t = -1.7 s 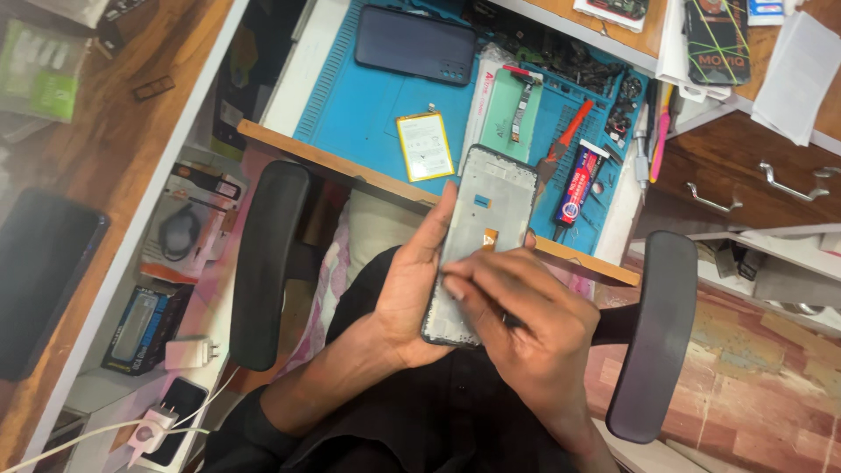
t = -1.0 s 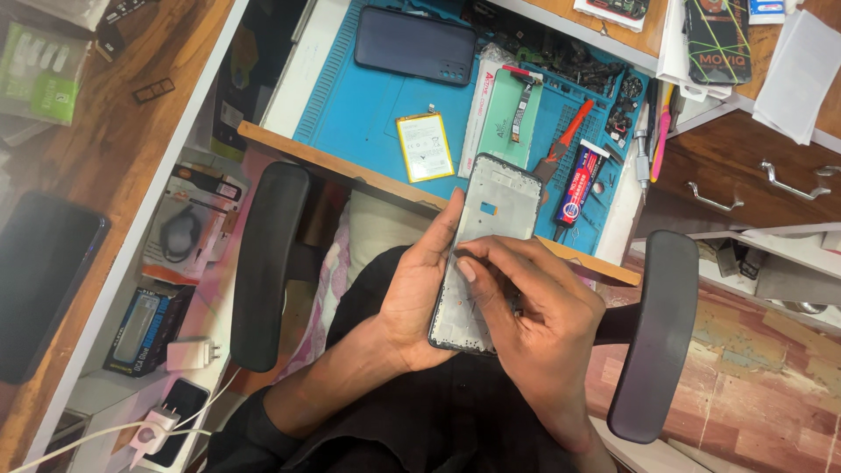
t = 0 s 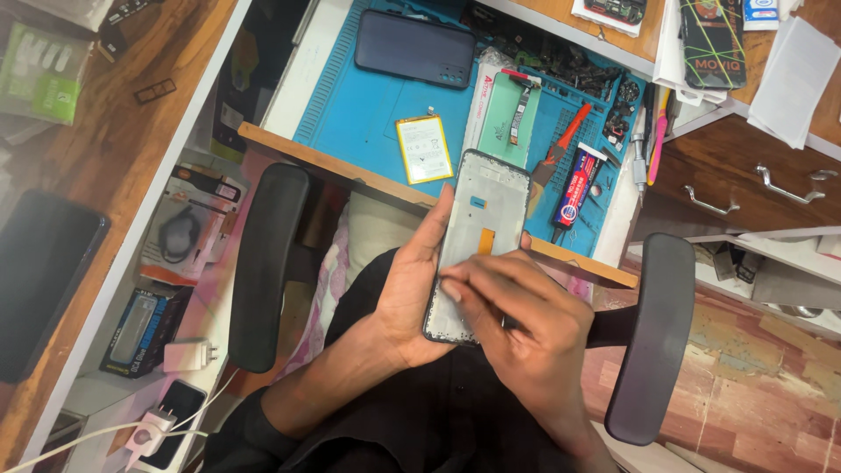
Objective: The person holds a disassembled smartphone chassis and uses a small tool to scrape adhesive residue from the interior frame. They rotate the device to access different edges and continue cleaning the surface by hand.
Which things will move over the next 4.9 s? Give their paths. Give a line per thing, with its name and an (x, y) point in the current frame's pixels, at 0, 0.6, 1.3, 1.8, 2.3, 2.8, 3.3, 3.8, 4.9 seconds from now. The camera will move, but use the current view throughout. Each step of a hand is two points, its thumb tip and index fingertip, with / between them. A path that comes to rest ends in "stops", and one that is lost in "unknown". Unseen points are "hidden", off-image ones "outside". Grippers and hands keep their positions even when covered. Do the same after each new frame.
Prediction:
gray smartphone chassis with orange flex cable: (477, 247) (474, 243) (473, 240) (479, 242) (476, 234) (480, 230) (475, 229) (473, 225) (471, 222)
small dark scraper blade: (454, 258) (445, 267) hidden hidden (472, 269) (448, 271) (440, 277) (443, 267) hidden
left hand: (438, 190)/(515, 209) (433, 191)/(507, 202) (429, 181)/(509, 190) (439, 188)/(516, 199) (434, 177)/(513, 187) (439, 174)/(514, 185) (433, 171)/(510, 182) (433, 172)/(506, 183) (436, 164)/(505, 177)
right hand: (447, 286)/(454, 265) (449, 279)/(459, 259) (446, 303)/(449, 284) (449, 295)/(452, 277) (479, 284)/(481, 256) (462, 287)/(462, 257) (450, 289)/(450, 265) (449, 280)/(455, 259) (445, 291)/(444, 271)

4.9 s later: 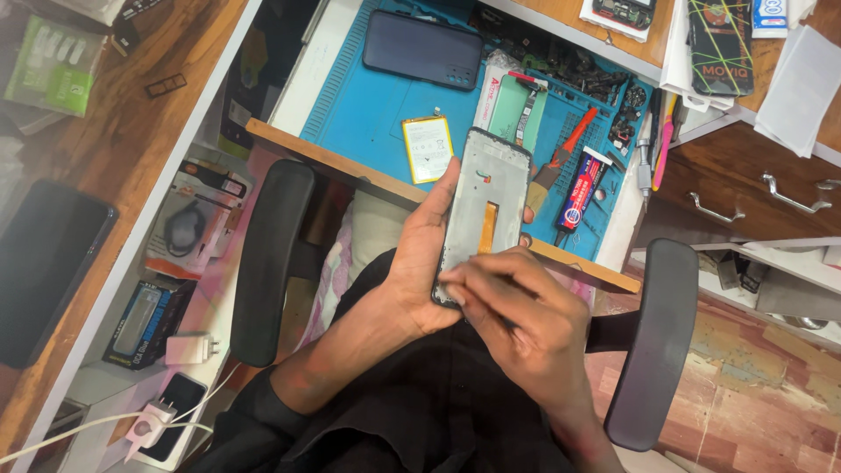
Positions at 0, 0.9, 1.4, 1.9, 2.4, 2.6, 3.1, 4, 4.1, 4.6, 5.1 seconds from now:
gray smartphone chassis with orange flex cable: (481, 221) (483, 221) (481, 219) (494, 216) (498, 215) (500, 215) (495, 211) stops
small dark scraper blade: hidden (449, 280) (454, 280) (458, 281) (463, 281) hidden hidden hidden hidden (462, 276) (464, 259)
left hand: (447, 162)/(516, 177) (449, 161)/(517, 178) (441, 160)/(515, 179) (458, 157)/(525, 177) (464, 156)/(534, 168) (464, 158)/(531, 175) (457, 150)/(532, 161) (462, 150)/(533, 163) (465, 150)/(529, 157) (462, 151)/(525, 158) (460, 154)/(523, 167)
right hand: (454, 289)/(453, 269) (459, 288)/(458, 263) (450, 301)/(449, 281) (463, 297)/(465, 278) (471, 286)/(473, 264) (466, 295)/(464, 277) (462, 297)/(459, 276) (467, 284)/(463, 266) (469, 286)/(466, 265) (472, 279)/(469, 257) (469, 268)/(474, 246)

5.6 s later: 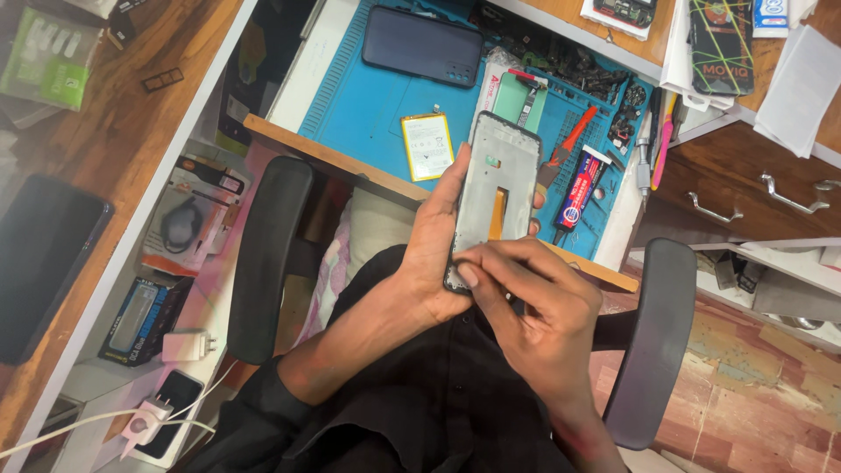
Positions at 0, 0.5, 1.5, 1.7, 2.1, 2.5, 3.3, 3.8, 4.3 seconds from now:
small dark scraper blade: (459, 263) hidden hidden hidden (468, 242) (469, 242) (455, 249) hidden hidden
right hand: (466, 269)/(468, 252) (462, 292)/(463, 275) (472, 258)/(476, 238) (462, 280)/(462, 261) (474, 254)/(480, 232) (474, 251)/(484, 227) (464, 261)/(468, 241) (451, 291)/(447, 275) (459, 283)/(458, 266)

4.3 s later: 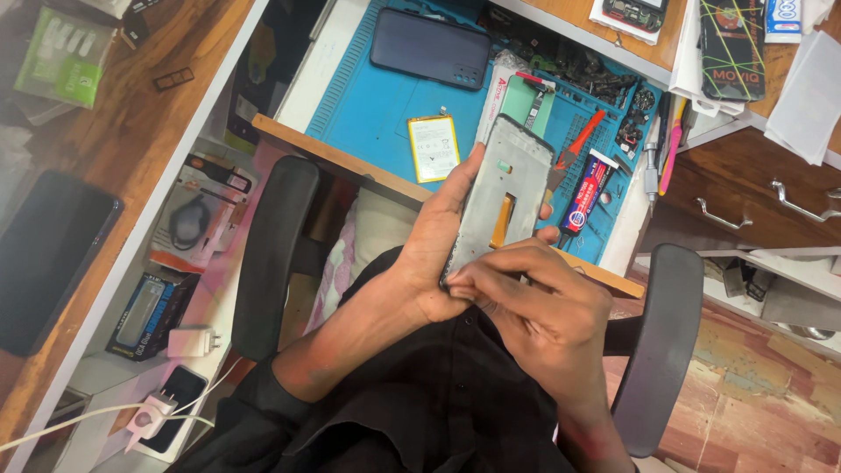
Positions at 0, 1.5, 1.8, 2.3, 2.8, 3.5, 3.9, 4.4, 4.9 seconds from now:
left hand: (468, 149)/(537, 174) (485, 164)/(539, 187) (480, 150)/(552, 190) (481, 150)/(566, 200) (472, 153)/(536, 172) (465, 148)/(536, 164) (466, 141)/(543, 168) (477, 141)/(543, 171) (484, 143)/(541, 169)
right hand: (464, 284)/(464, 268) (486, 284)/(478, 264) (477, 286)/(466, 274) (473, 281)/(473, 267) (469, 280)/(472, 261) (472, 276)/(473, 259) (473, 283)/(464, 272) (487, 278)/(470, 268) (495, 282)/(480, 273)

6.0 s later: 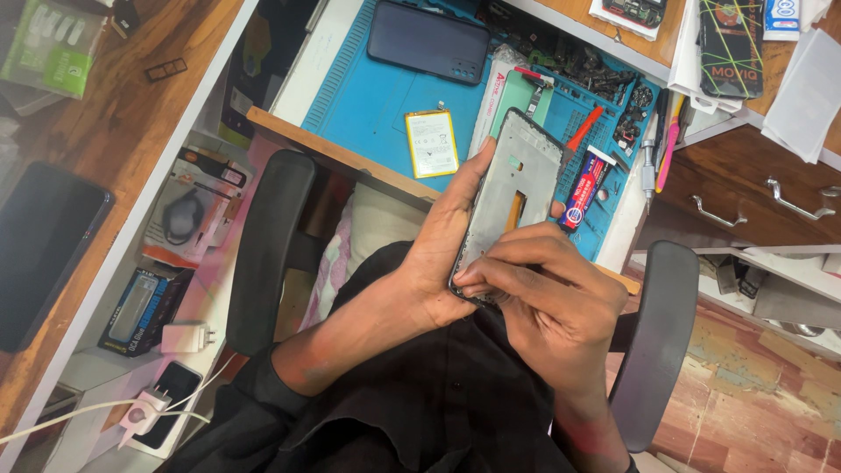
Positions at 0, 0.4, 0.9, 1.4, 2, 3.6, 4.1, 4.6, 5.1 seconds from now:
gray smartphone chassis with orange flex cable: (507, 210) (504, 211) (502, 211) (504, 214) (502, 216) (510, 218) (507, 215) (541, 203) (530, 198)
left hand: (483, 145)/(540, 173) (481, 143)/(535, 164) (479, 145)/(537, 172) (481, 148)/(537, 165) (480, 148)/(534, 167) (485, 144)/(555, 195) (481, 145)/(541, 176) (504, 123)/(599, 160) (475, 124)/(584, 158)
right hand: (480, 275)/(472, 259) (481, 270)/(471, 257) (477, 280)/(465, 270) (497, 276)/(484, 272) (478, 278)/(477, 270) (483, 296)/(482, 280) (474, 308)/(482, 289) unknown

